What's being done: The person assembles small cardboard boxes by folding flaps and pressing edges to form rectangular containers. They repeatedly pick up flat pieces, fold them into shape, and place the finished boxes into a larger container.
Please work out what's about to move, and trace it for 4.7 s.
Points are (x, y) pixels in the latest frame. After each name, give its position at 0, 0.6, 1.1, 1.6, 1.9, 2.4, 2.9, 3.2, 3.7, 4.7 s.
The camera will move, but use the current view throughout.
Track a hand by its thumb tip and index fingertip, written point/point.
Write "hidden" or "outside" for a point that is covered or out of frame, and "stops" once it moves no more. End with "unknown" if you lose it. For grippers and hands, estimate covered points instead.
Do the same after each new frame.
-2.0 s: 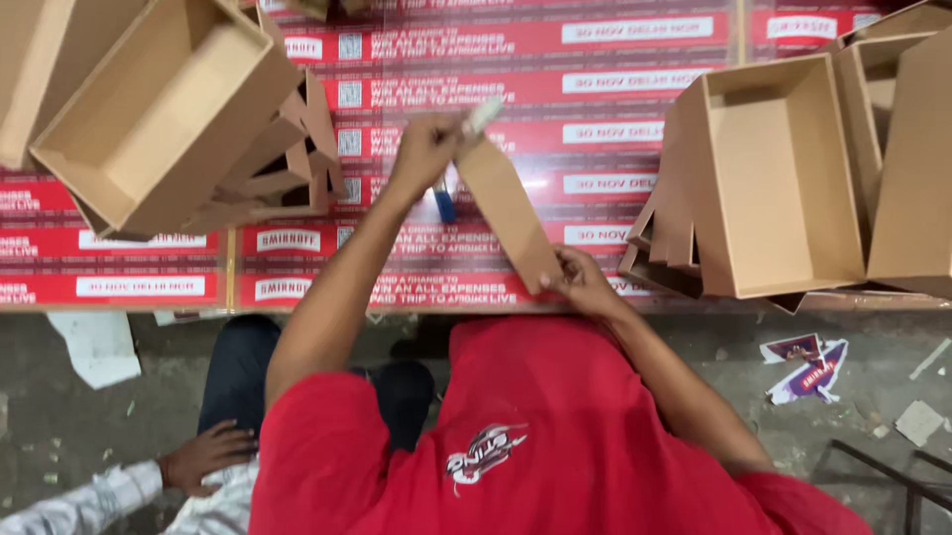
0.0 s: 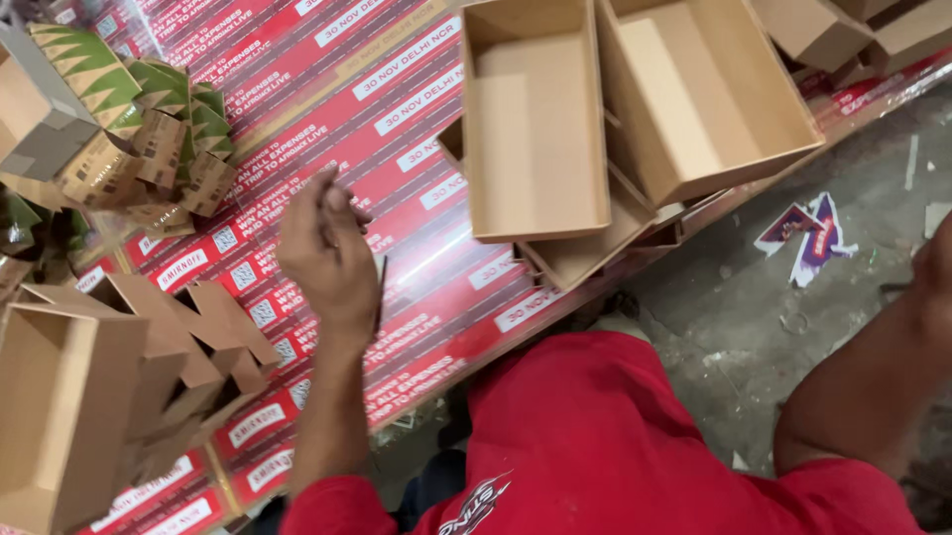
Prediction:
pale flat folding stick: hidden hidden (394, 260) (394, 260) hidden hidden hidden (396, 232) (409, 183) (421, 188)
blue-handled flat tool: (350, 276) (350, 276) (350, 276) (350, 276) (350, 276) (350, 276) (350, 276) (364, 255) (389, 195) (403, 197)
brown cardboard box: (535, 119) (552, 127) (326, 291) (83, 468) (388, 302) (402, 306) (388, 399) (377, 412) (355, 396) (368, 309)
brown cardboard box: (707, 89) (644, 73) (455, 211) (242, 366) (489, 258) (510, 269) (434, 373) (423, 385) (421, 350) (435, 270)
left hand: (343, 197)/(346, 179) (652, 48)/(635, 35) unknown
right hand: (923, 156)/(938, 138) (838, 30)/outside outside unknown

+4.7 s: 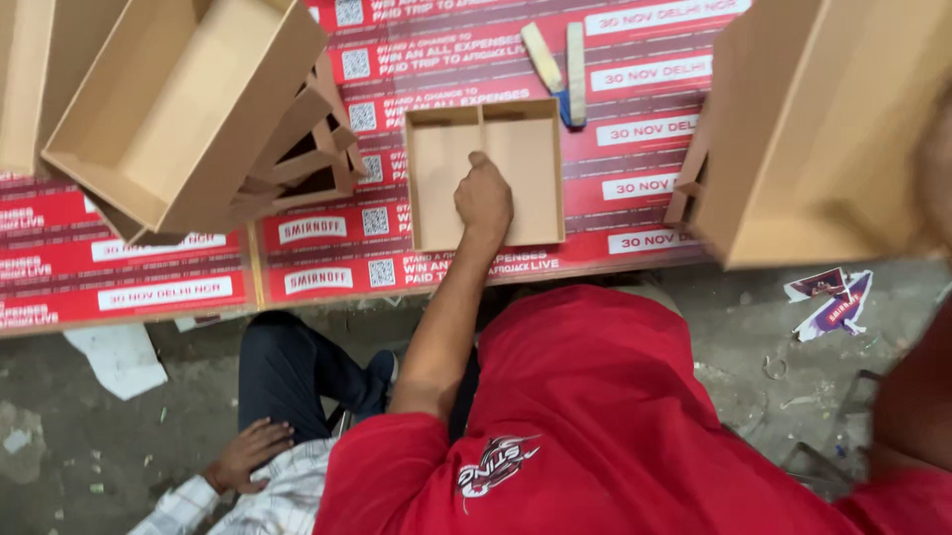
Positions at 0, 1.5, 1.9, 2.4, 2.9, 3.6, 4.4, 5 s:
brown cardboard box: (522, 172) hidden hidden (607, 174) hidden hidden hidden hidden
brown cardboard box: hidden (782, 124) (782, 124) (761, 75) (418, 143) (459, 157) hidden hidden
brown cardboard box: hidden hidden outside outside (553, 128) (544, 186) stops
brown cardboard box: hidden hidden hidden hidden (812, 96) (643, 116) (527, 169) (527, 169)
brown cardboard box: hidden hidden hidden hidden (895, 93) (725, 12) (516, 93) (516, 93)
brown cardboard box: hidden hidden hidden hidden hidden (836, 102) (785, 121) (816, 92)
brown cardboard box: hidden hidden hidden hidden hidden (930, 142) (918, 156) outside
left hand: (487, 172)/(478, 166) (411, 187)/(405, 200) (657, 186)/(648, 172) (867, 51)/(851, 21) (476, 119)/(458, 76) (377, 171)/(381, 169) (857, 161)/(807, 132) (890, 98)/(896, 54)

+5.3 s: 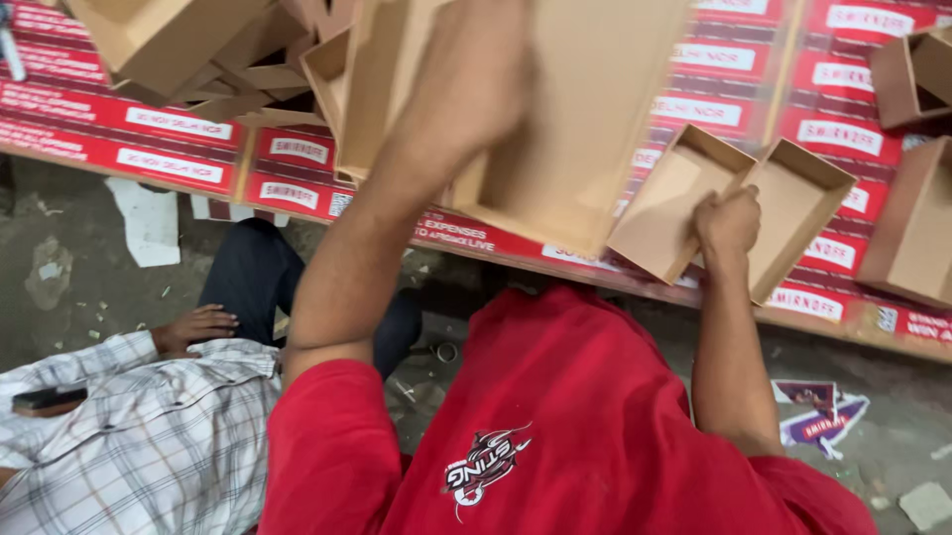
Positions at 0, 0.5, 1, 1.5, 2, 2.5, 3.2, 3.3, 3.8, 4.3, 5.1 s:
brown cardboard box: (402, 82) (374, 74) (292, 114) hidden hidden hidden hidden hidden hidden hidden hidden
brown cardboard box: (573, 111) (495, 78) (492, 111) (488, 155) (488, 155) (559, 160) (552, 192) (557, 207) (571, 245) (545, 263) (692, 456)
brown cardboard box: (677, 204) (785, 142) (413, 70) (359, 70) (355, 90) (436, 99) (422, 112) (426, 119) (421, 145) (386, 145) (661, 235)
brown cardboard box: (788, 215) (897, 115) outside outside (470, 50) (571, 57) (539, 59) (545, 69) (558, 92) (534, 95) (849, 302)
left hand: (523, 59)/(535, 17) (446, 52)/(431, 21) (215, 130)/(234, 125) (328, 149)/(285, 92) (245, 149)/(241, 129) (330, 106)/(380, 101) (374, 128)/(410, 130) (376, 132)/(410, 136) (410, 111)/(444, 116) (408, 184)/(433, 189) (675, 336)/(672, 344)
right hand: (722, 199)/(747, 193) (862, 121)/(886, 111) outside (415, 80)/(463, 56) (515, 15)/(551, 5) (506, 137)/(503, 111) (482, 162)/(491, 125) (500, 161)/(501, 134) (547, 183)/(548, 160) (564, 205)/(564, 178) (801, 469)/(810, 428)

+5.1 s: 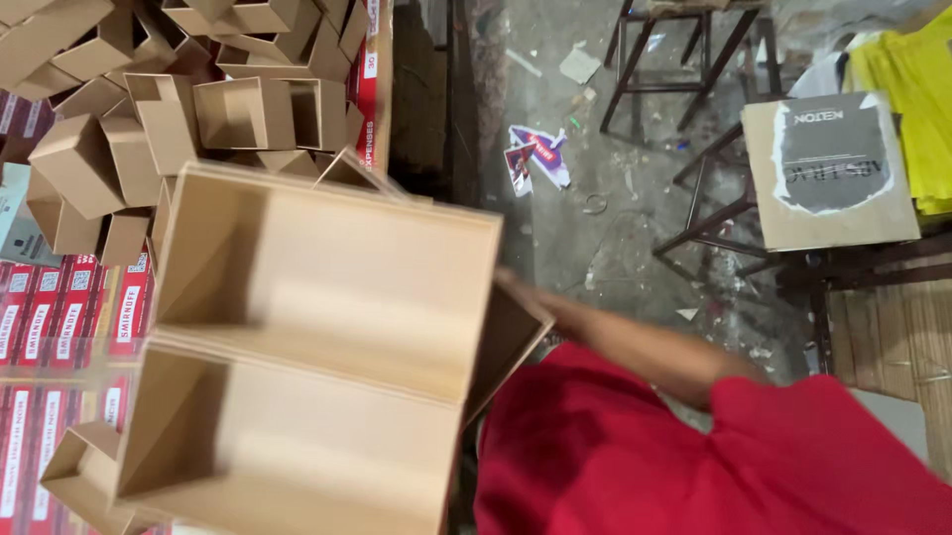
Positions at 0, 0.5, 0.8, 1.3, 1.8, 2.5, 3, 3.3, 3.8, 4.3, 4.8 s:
brown cardboard box: (509, 334) (698, 92) outside outside hidden hidden hidden hidden hidden outside outside
brown cardboard box: (290, 446) (490, 122) outside outside outside outside outside outside outside outside outside
brown cardboard box: (327, 275) outside outside outside hidden hidden hidden outside outside outside outside
left hand: (411, 370)/(430, 357) (458, 137)/(475, 137) outside outside outside outside outside outside outside outside outside
right hand: (466, 277)/(441, 266) (619, 69)/(600, 68) outside outside outside outside outside outside outside outside outside

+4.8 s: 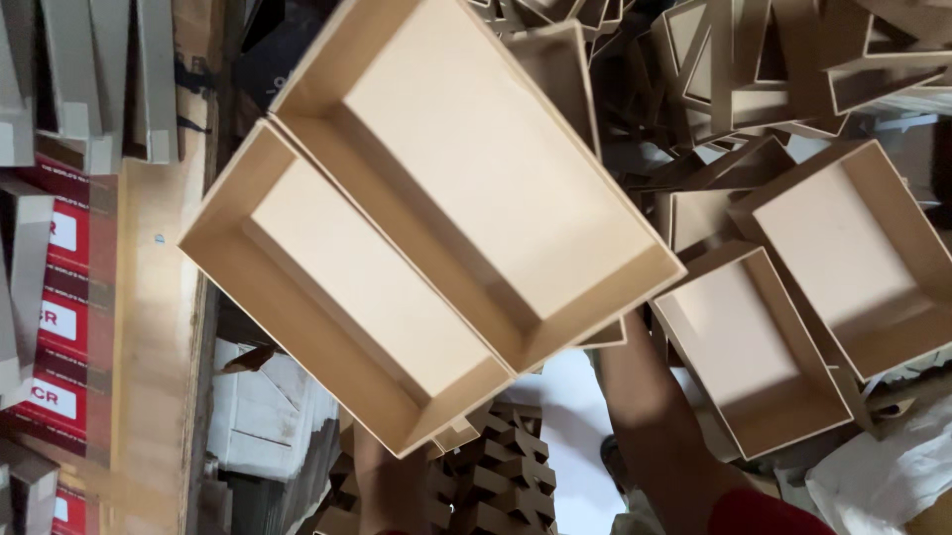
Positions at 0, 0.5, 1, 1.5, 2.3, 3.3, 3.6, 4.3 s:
brown cardboard box: (558, 89) (572, 136) (559, 119) (569, 214) hidden hidden hidden hidden
brown cardboard box: (347, 287) (345, 324) (353, 276) (387, 206) hidden hidden hidden hidden
brown cardboard box: (476, 171) (485, 210) (484, 168) (535, 92) hidden hidden hidden hidden
left hand: (379, 328)/(396, 316) (383, 317)/(398, 306) (379, 274)/(395, 264) (343, 442)/(355, 416) outside outside outside outside
right hand: (600, 218)/(585, 212) (602, 245)/(587, 240) (587, 222)/(570, 221) (564, 382)/(555, 355) outside outside outside outside

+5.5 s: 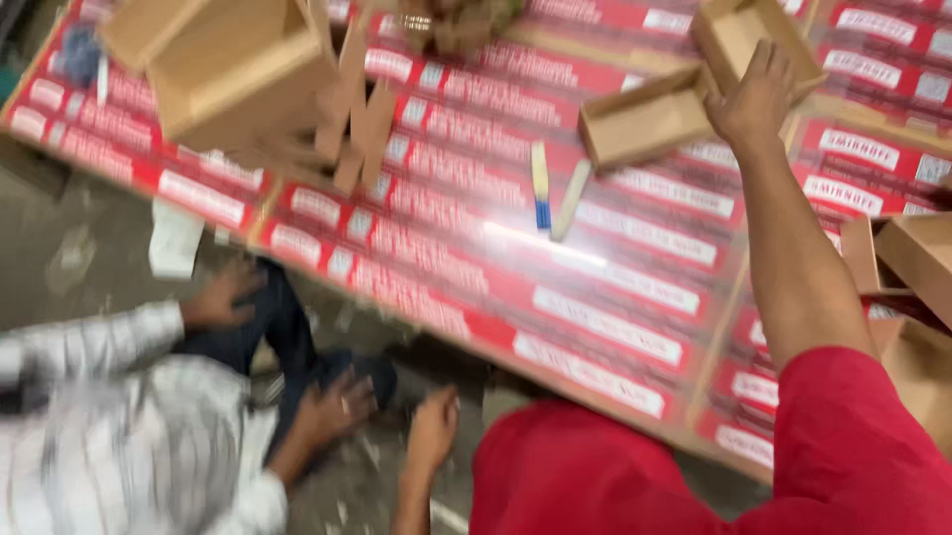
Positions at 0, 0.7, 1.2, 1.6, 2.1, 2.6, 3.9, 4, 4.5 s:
pale flat folding stick: (571, 199) (571, 199) (579, 213) (576, 214) (560, 233) (560, 233) (597, 242) (606, 285) (612, 264)
brown cardboard box: (647, 119) (680, 199) (649, 298) (650, 336) (620, 331) (616, 293) (646, 264) (649, 265) (675, 254)
brown cardboard box: (756, 48) (765, 122) (737, 288) (756, 322) (716, 313) (720, 314) (790, 170) stops
left hand: (457, 398)/(456, 384) (485, 364)/(491, 358) (580, 259)/(573, 260) (575, 229)/(564, 200) (605, 270)/(611, 253) (649, 304)/(644, 285) (594, 254)/(602, 235) (600, 298)/(616, 275) (591, 275)/(594, 266)
right hand: (701, 95)/(760, 39) (707, 191)/(745, 172) (702, 346)/(707, 341) (714, 377)/(719, 357) (671, 372)/(680, 348) (655, 349)/(665, 327) (646, 309)/(661, 254) (625, 275)/(662, 223) (679, 287)/(711, 258)

